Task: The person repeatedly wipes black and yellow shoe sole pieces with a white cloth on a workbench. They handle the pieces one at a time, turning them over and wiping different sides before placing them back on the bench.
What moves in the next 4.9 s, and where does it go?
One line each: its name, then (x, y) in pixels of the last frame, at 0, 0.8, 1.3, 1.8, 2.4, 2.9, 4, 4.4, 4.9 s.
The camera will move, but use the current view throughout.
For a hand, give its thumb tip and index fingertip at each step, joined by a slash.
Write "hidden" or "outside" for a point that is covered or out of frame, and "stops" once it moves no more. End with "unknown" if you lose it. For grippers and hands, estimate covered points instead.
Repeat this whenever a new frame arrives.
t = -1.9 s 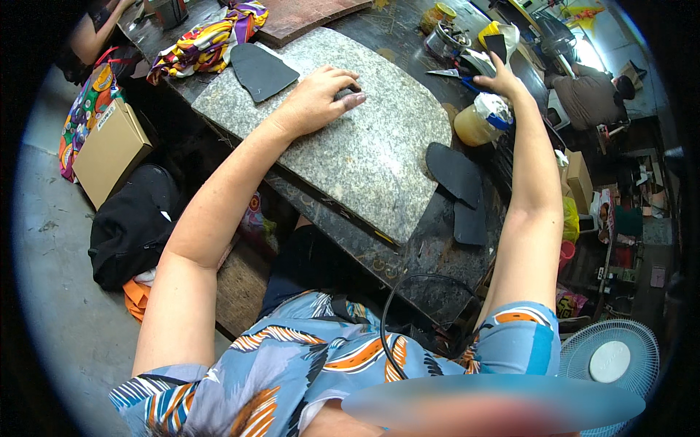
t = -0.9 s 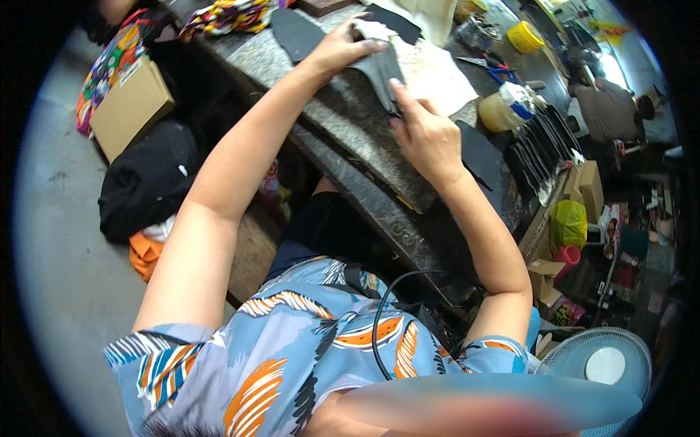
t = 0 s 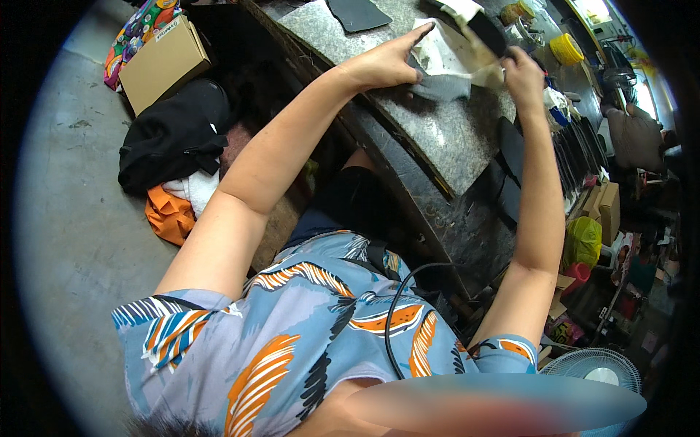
white cloth with dark grey end panel: (442, 62) (449, 102) (443, 105) (450, 125) (459, 120) (459, 126) (458, 121) (459, 116) (457, 104)
white cloth with black strip: (472, 24) (489, 64) stops
black sole piece: (510, 147) (510, 147) (510, 147) (510, 147) (528, 138) (578, 147) (488, 112) (489, 113) (499, 125)
left hand: (415, 78)/(434, 25) (416, 115)/(421, 83) (418, 96)/(433, 79) (439, 124)/(454, 96) (455, 125)/(462, 94) (449, 124)/(463, 100) (452, 120)/(468, 98) (456, 118)/(468, 98) (437, 117)/(449, 92)
right hand: (503, 58)/(504, 44) (433, 141)/(444, 100) (424, 177)/(431, 124) (462, 213)/(461, 181) (536, 149)/(548, 126) (594, 152)/(601, 146) (478, 160)/(479, 151) (488, 163)/(488, 158) (507, 122)/(513, 127)

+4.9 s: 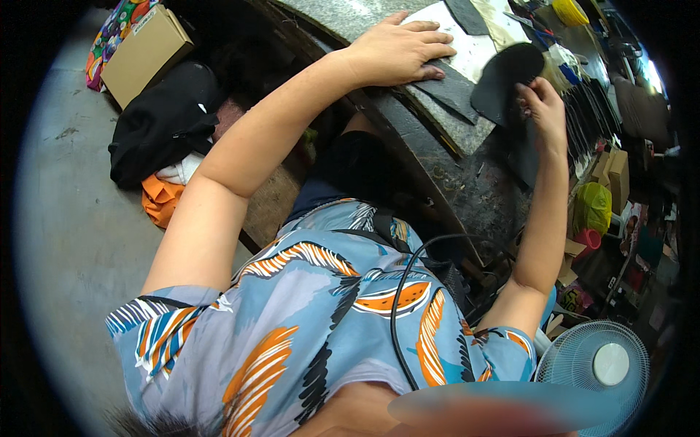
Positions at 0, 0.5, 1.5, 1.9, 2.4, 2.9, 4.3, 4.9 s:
white cloth with dark grey end panel: (459, 60) (443, 36) (443, 36) (443, 36) (443, 36) (443, 36) (491, 72) (481, 76)
white cloth with black strip: (492, 20) (492, 20) (492, 20) (492, 20) (492, 20) (492, 20) (492, 20) outside
black sole piece: (506, 82) (540, 65) (469, 69) (470, 71) (463, 76) (451, 81) hidden hidden
left hand: (439, 74)/(450, 48) (428, 71)/(446, 32) (412, 86)/(441, 15) (419, 82)/(440, 14) (432, 88)/(453, 26) (435, 61)/(439, 45) (458, 94)/(463, 79) (458, 23)/outside
right hand: (514, 79)/(522, 85) (557, 78)/(558, 71) (490, 70)/(489, 62) (488, 70)/(489, 62) (480, 81)/(500, 80) (434, 138)/(450, 82) (561, 97)/(560, 81) (459, 133)/(457, 93)

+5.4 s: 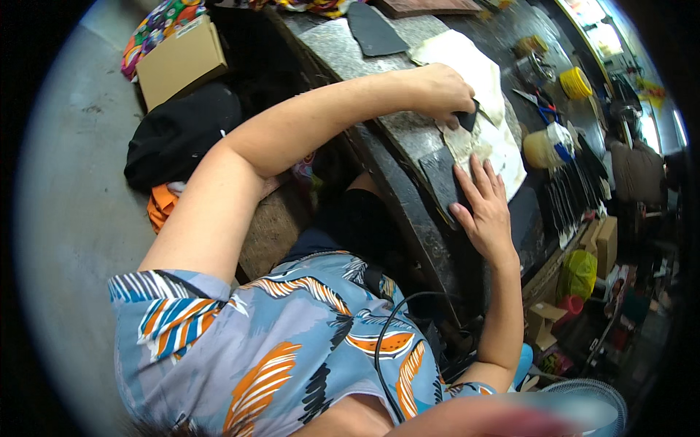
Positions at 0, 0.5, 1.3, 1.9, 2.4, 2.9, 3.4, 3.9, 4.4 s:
white cloth with black strip: (468, 72) (464, 46) (418, 16) (418, 16) (418, 16) hidden hidden hidden hidden
black and yellow sole piece: (524, 216) (524, 216) (517, 217) (560, 220) (518, 202) (533, 187) (538, 181) (529, 250) (503, 266)
left hand: (452, 121)/(461, 110) (458, 12)/outside (469, 189)/(486, 159) (484, 181)/(493, 131) (503, 212)/(503, 203) (490, 170)/(497, 119) (498, 156)/(505, 130) (506, 182)/(500, 181) (478, 215)/(491, 201)
right hand: (452, 205)/(457, 168) (450, 200)/(454, 164) (522, 199)/(547, 184) (576, 220)/(583, 214) (547, 218)/(554, 197) (538, 195)/(545, 189) (546, 185)/(551, 176) (531, 257)/(549, 246) (519, 270)/(526, 262)

